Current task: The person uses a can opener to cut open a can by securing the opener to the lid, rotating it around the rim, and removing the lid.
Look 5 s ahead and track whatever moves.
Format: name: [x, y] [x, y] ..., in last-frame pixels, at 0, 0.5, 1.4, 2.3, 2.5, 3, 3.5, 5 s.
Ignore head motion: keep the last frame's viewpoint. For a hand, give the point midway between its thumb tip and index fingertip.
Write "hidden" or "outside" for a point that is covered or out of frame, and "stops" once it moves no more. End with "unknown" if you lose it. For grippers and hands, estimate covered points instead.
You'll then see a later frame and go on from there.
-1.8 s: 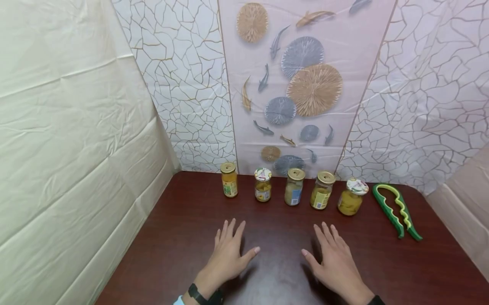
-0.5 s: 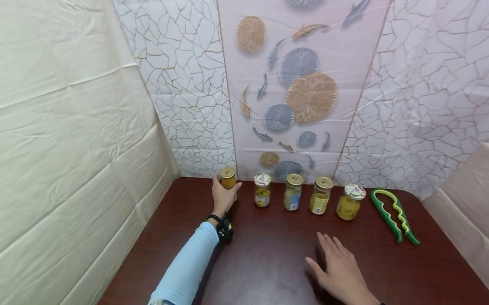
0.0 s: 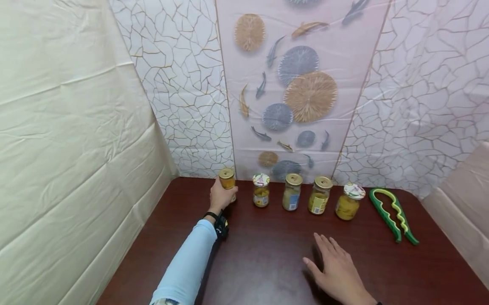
slim glass jar of orange-yellow fruit: [228, 185] [228, 185] [229, 196] [245, 219] [246, 219] [248, 221] stops
small gold metal lid with white underside: [226, 173] [227, 173] [227, 182] [244, 204] [244, 204] [247, 206] [249, 207] [250, 208]
left hand: [235, 180] [236, 180] [240, 193] [257, 216] [257, 216] [259, 217] [261, 218] [263, 217]
right hand: [311, 245] [318, 242] [380, 217] [403, 221] stops

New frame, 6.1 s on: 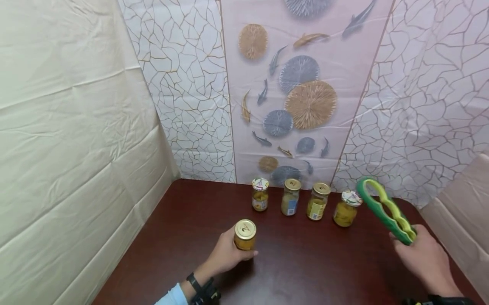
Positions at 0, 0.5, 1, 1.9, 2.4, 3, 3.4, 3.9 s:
slim glass jar of orange-yellow fruit: [245, 242] [247, 245] [265, 245] [268, 248] [267, 250] [265, 255] [264, 260] [263, 270]
small gold metal lid with white underside: [245, 229] [248, 232] [266, 230] [272, 229] [271, 232] [269, 236] [268, 241] [269, 246]
green and yellow jar opener: [388, 214] [355, 215] [310, 216] [272, 230] [270, 233] [269, 238] [268, 242] [269, 247]
left hand: [260, 237] [262, 240] [280, 240] [286, 236] [283, 240] [281, 250] [279, 254] [280, 258]
right hand: [402, 233] [380, 236] [339, 227] [303, 233] [304, 244] [300, 247] stops

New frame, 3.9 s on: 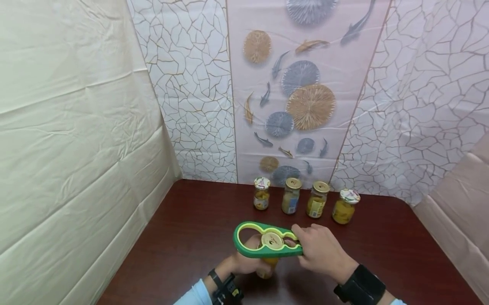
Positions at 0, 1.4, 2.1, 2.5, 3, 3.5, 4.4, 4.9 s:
slim glass jar of orange-yellow fruit: [267, 264] [254, 258] [241, 256] [235, 249] [233, 237] [229, 219] [227, 200] [226, 194]
small gold metal lid with white underside: [273, 241] [286, 237] [301, 239] stops
green and yellow jar opener: [273, 242] [286, 237] [301, 240] stops
left hand: [284, 253] [266, 257] [252, 257] [248, 248] [246, 234] [242, 218] [239, 202] [238, 197]
right hand: [303, 243] [316, 243] [328, 248] stops

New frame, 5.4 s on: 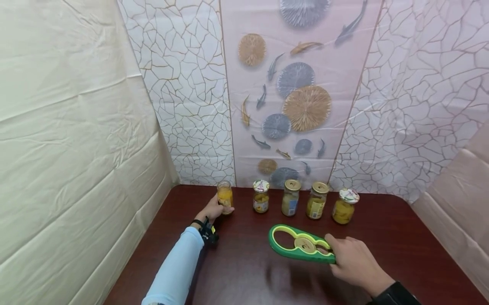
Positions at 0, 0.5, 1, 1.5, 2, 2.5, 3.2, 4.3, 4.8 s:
small gold metal lid with white underside: [305, 245] [307, 244] [306, 244] [307, 245] [305, 245] [304, 246] [281, 254] [268, 258] [242, 253]
green and yellow jar opener: [305, 246] [307, 245] [306, 244] [307, 246] [305, 246] [304, 247] [280, 256] [289, 245] [328, 224]
left hand: [237, 199] [231, 203] [240, 230] [244, 247] [247, 247] [256, 251] [287, 247] [276, 243] [251, 241]
right hand: [332, 254] [333, 253] [330, 252] [333, 254] [331, 255] [330, 255] [305, 260] [316, 251] [352, 237]

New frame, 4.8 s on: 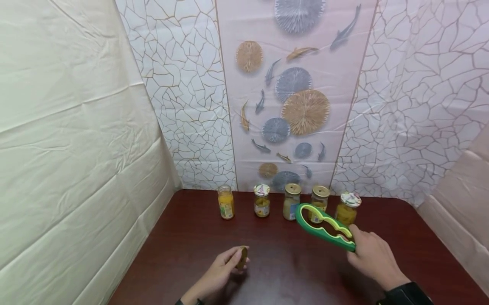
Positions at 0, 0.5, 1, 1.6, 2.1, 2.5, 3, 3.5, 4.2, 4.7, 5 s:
small gold metal lid with white underside: [242, 258] [228, 258] [215, 259] [217, 248] [224, 231] [225, 228] [225, 228] [225, 228] [221, 230] stops
green and yellow jar opener: [329, 228] [325, 235] [327, 238] [326, 236] [325, 236] [324, 237] [319, 235] [317, 237] [322, 231] stops
left hand: [251, 245] [240, 254] [228, 257] [227, 248] [233, 232] [234, 229] [235, 228] [233, 226] [239, 238] [246, 244] [248, 247]
right hand: [353, 241] [351, 247] [353, 249] [352, 250] [350, 246] [350, 244] [346, 242] [347, 248] [350, 246] [350, 246] [351, 250]

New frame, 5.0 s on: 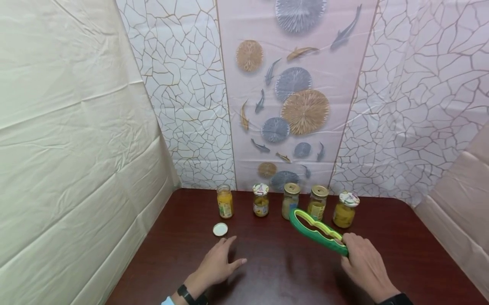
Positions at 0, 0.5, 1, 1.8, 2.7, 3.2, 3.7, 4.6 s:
green and yellow jar opener: [321, 232] [319, 229] [319, 230] [316, 231] [303, 223] [290, 220] [286, 223] [283, 225]
small glass jar with white patterned lid: [261, 201] [261, 201] [261, 201] [261, 199] [266, 214] [279, 231] [281, 236] [278, 237]
left hand: [247, 247] [256, 241] [260, 207] [268, 197] [278, 210] [288, 231] stops
right hand: [349, 249] [345, 246] [347, 248] [342, 247] [331, 236] [317, 226] [318, 229] [314, 231]

